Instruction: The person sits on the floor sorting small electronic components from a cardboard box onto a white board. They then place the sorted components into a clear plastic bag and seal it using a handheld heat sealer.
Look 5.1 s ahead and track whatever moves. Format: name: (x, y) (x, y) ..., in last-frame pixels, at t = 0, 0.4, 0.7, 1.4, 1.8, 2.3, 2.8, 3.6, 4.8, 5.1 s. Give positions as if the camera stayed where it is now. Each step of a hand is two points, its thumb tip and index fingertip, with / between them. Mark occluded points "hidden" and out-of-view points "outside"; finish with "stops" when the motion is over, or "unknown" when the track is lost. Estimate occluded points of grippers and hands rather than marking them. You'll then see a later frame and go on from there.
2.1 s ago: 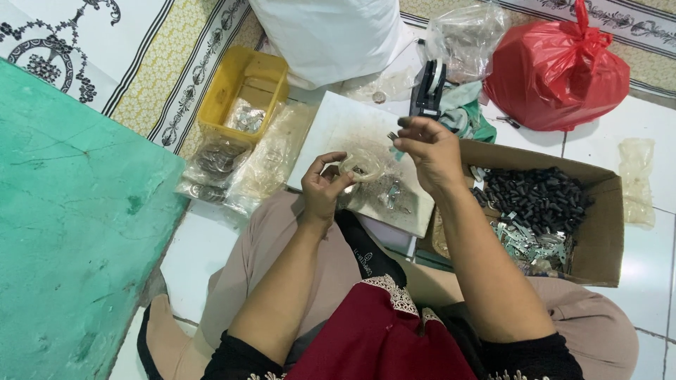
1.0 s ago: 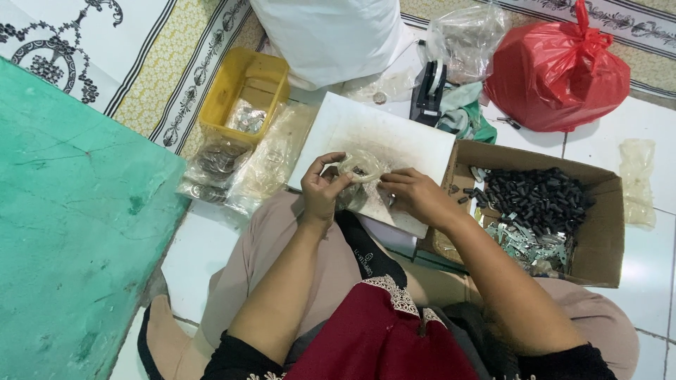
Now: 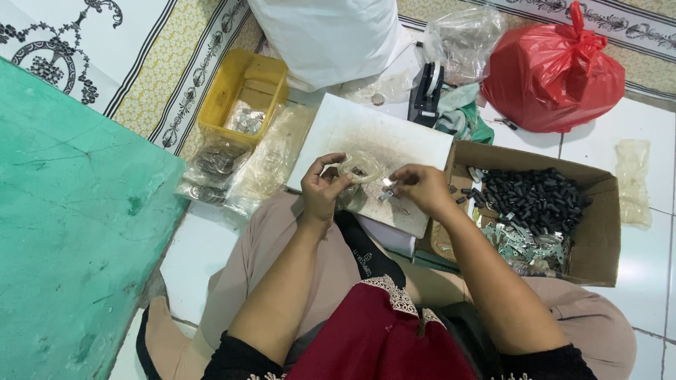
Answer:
small clear plastic bag of metal pieces: (360, 172) (357, 172) (363, 173) (361, 175) (360, 174) (360, 173) (360, 173) (360, 172) (375, 206) (382, 198)
few small silver metal pieces: (388, 187) (362, 171) hidden hidden hidden hidden hidden hidden hidden hidden
left hand: (356, 174)/(343, 156) (358, 175)/(345, 156) (357, 176)/(346, 157) (354, 175)/(342, 157) (356, 176)/(345, 156) (355, 175)/(343, 156) (355, 176)/(344, 156) (357, 176)/(345, 156) (364, 204)/(375, 175) (384, 202)/(378, 168)
right hand: (394, 194)/(392, 179) (367, 171)/(362, 151) (390, 178)/(383, 163) (390, 199)/(379, 181) (391, 156)/(395, 137) (387, 173)/(387, 162) (385, 206)/(381, 189) (375, 164)/(377, 135) (426, 193)/(434, 180) (392, 201)/(393, 189)

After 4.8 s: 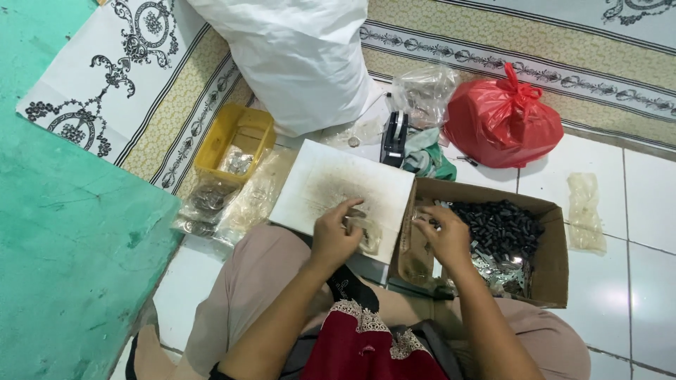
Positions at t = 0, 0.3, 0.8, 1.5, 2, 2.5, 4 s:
small clear plastic bag of metal pieces: (365, 232) (372, 225) (392, 208) (397, 212) (378, 199) (380, 201) (386, 213)
left hand: (355, 230)/(364, 203) (373, 228)/(367, 196) (370, 199)/(379, 191) (385, 205)/(379, 208) (368, 168)/(363, 144) (384, 206)/(357, 168) (384, 188)/(379, 161)
right hand: (414, 219)/(421, 207) (382, 227)/(383, 216) (413, 195)/(410, 180) (409, 214)/(422, 210) (401, 186)/(410, 148) (395, 171)/(406, 150) (391, 190)/(403, 166)

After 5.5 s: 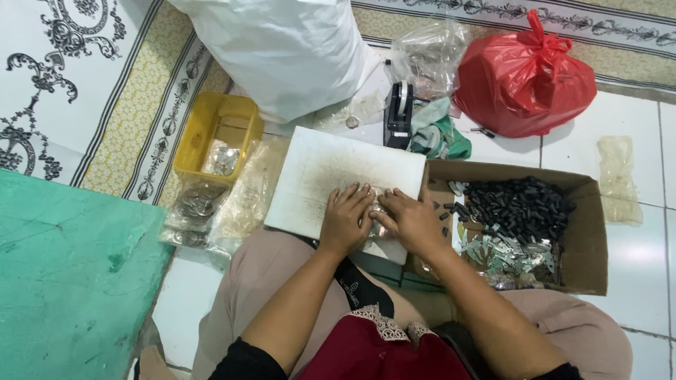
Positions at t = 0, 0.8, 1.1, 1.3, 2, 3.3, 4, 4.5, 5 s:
small clear plastic bag of metal pieces: (378, 220) (385, 214) (386, 213) (386, 213) (386, 213) (384, 215) (385, 215) (380, 212) (397, 170)
left hand: (370, 211)/(375, 194) (375, 211)/(376, 191) (375, 212)/(375, 192) (375, 211)/(376, 192) (375, 212)/(377, 192) (379, 209)/(380, 190) (378, 209)/(377, 190) (368, 192)/(366, 164) (361, 178)/(359, 168)
right hand: (373, 215)/(378, 201) (406, 122)/(422, 111) (403, 124)/(419, 115) (407, 124)/(423, 114) (413, 144)/(432, 128) (383, 197)/(395, 160) (381, 193)/(415, 141) (382, 200)/(396, 190) (408, 182)/(409, 174)

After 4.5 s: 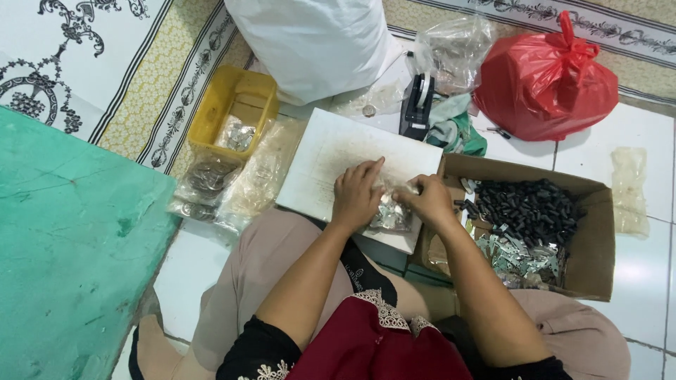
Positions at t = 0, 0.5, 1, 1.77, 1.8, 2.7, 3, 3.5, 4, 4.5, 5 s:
small clear plastic bag of metal pieces: (391, 209) (413, 168) (390, 178) (342, 157) (337, 155) (226, 150) stops
left hand: (382, 187)/(382, 159) (377, 173)/(375, 162) (382, 177)/(364, 160) (334, 163)/(322, 148) (328, 161)/(316, 147) (210, 167)/(189, 165) (246, 168)/(237, 158) (418, 218)/(427, 211) (478, 265)/(483, 249) (476, 265)/(481, 243) (478, 264)/(485, 247)
right hand: (395, 197)/(408, 188) (424, 180)/(426, 173) (396, 187)/(395, 174) (351, 169)/(357, 151) (347, 167)/(351, 150) (281, 147)/(285, 130) (391, 179)/(392, 164) (530, 247)/(537, 235) (510, 267)/(502, 257) (503, 258)/(500, 256) (500, 262)/(502, 250)

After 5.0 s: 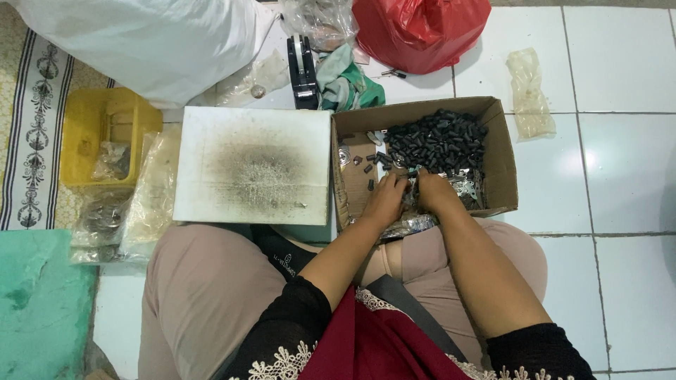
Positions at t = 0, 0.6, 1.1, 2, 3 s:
bunch of shiny silver-green metal tabs: (411, 182) (410, 187) (407, 190) (411, 180) (368, 155)
left hand: (404, 203)/(406, 185) (399, 201)/(400, 190) (395, 203)/(396, 188) (390, 189)/(390, 186) (360, 163)/(354, 157)
right hand: (423, 194)/(424, 182) (420, 202)/(420, 198) (417, 190)/(419, 180) (414, 176)/(423, 165) (368, 162)/(372, 144)

